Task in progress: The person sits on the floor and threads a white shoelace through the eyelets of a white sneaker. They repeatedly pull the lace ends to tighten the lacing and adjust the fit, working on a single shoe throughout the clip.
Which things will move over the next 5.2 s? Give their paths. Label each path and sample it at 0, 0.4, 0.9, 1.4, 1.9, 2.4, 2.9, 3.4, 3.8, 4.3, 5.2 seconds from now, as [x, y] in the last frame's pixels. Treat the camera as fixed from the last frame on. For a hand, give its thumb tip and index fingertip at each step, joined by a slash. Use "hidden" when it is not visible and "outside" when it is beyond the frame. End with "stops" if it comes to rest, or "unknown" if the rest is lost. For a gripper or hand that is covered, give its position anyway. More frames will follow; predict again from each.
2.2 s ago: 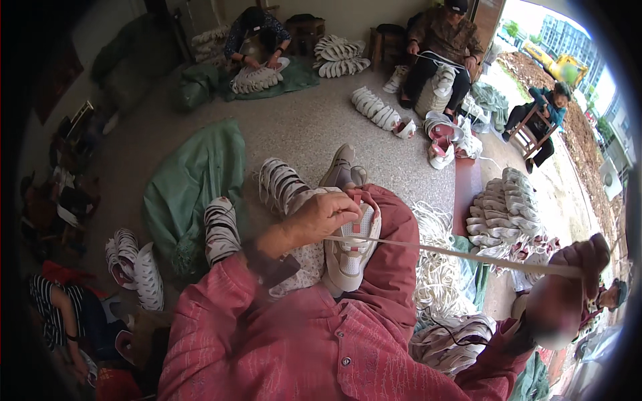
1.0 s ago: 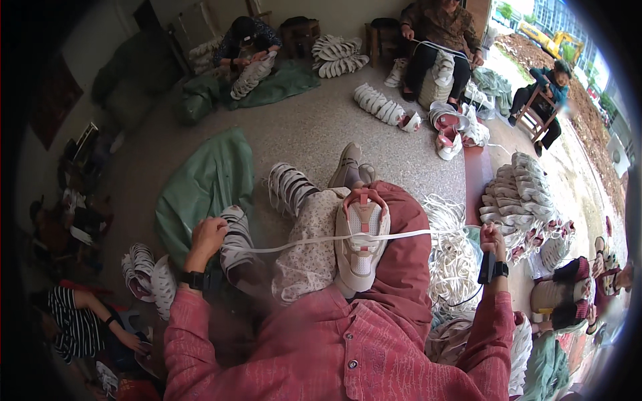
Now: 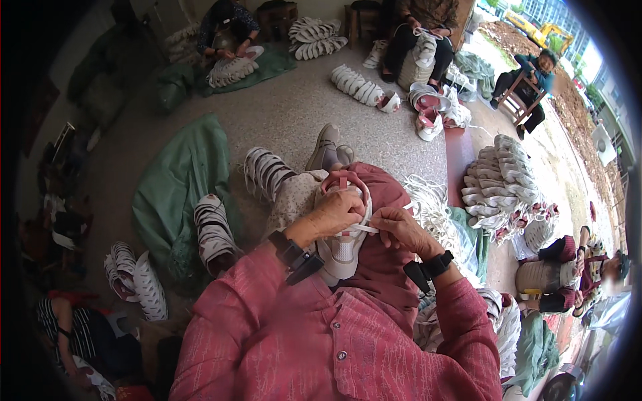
white and pink sneaker: [342, 227] [344, 227] [342, 228] [347, 218] [354, 208] [348, 222] [353, 232] [343, 223] [344, 206] [344, 219] [342, 217]
white shoelace: [361, 228] [361, 227] [361, 229] [360, 231] [360, 231] [356, 233] [358, 223] [311, 192] [307, 205] [311, 213] [347, 220]
left hand: [359, 218]/[358, 215] [357, 218]/[358, 216] [357, 218]/[356, 214] [357, 223]/[362, 217] [355, 225]/[358, 218] [352, 219]/[354, 215] [352, 215]/[352, 212] [258, 140]/[255, 139] [266, 153]/[264, 151] [266, 164]/[265, 162] [314, 216]/[305, 216]
right hand: [376, 221]/[374, 230] [371, 223]/[372, 227] [371, 221]/[363, 194] [375, 225]/[373, 205] [371, 225]/[369, 208] [355, 224]/[352, 206] [354, 211]/[355, 201] [360, 207]/[359, 197] [357, 218]/[352, 206] [358, 221]/[352, 207] [376, 232]/[375, 212]

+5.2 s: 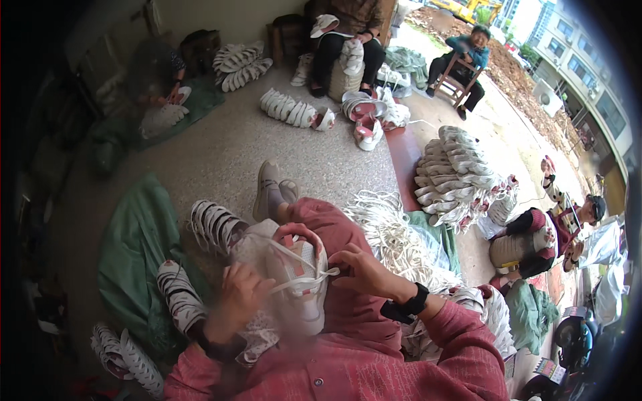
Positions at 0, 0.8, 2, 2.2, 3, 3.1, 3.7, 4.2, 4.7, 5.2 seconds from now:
white shoelace: [305, 278] [294, 278] [317, 273] [310, 274] [304, 278] [304, 277] [293, 257] [299, 274] stops
left hand: [271, 283]/[262, 283] [250, 273]/[236, 282] [298, 266]/[301, 253] [299, 263]/[301, 250] [296, 248]/[288, 260] [296, 246]/[289, 260] [232, 191]/[232, 195] [303, 295]/[291, 267] [300, 299]/[286, 274] [299, 291]/[286, 271]
right hand: [337, 281]/[331, 261] [334, 268]/[330, 287] [328, 275]/[323, 281] [331, 270]/[327, 271] [337, 258]/[343, 262] [333, 251]/[340, 247] [314, 264]/[301, 249] [323, 277]/[322, 269] [324, 278]/[317, 271] [332, 275]/[327, 268]

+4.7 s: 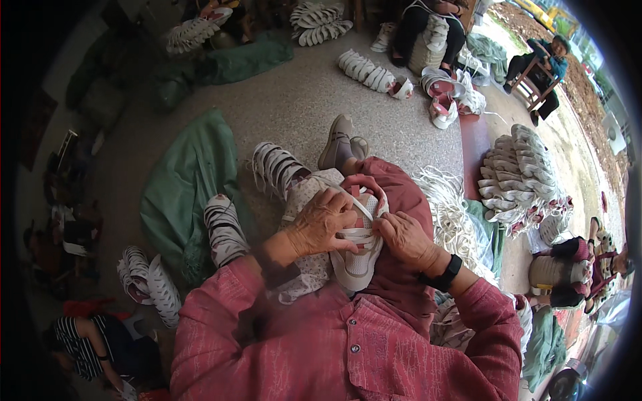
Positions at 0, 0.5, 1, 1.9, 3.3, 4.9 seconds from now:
left hand: [354, 251]/[347, 223] [356, 243]/[348, 220] [366, 227]/[368, 214] [367, 221]/[367, 209] [367, 186]/[370, 194] [161, 241]/[167, 233]
right hand: [383, 236]/[378, 227] [393, 234]/[389, 226] [387, 242]/[378, 233] [393, 236]/[385, 224] [383, 219]/[379, 212] [511, 272]/[507, 269]

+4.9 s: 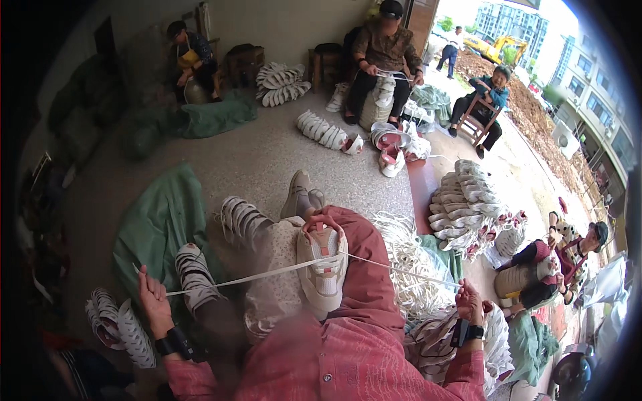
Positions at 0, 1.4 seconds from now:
white shoelace: [326, 260] [313, 263]
left hand: [140, 273]/[146, 265] [309, 257]/[304, 260]
right hand: [469, 281]/[465, 280] [325, 275]/[322, 259]

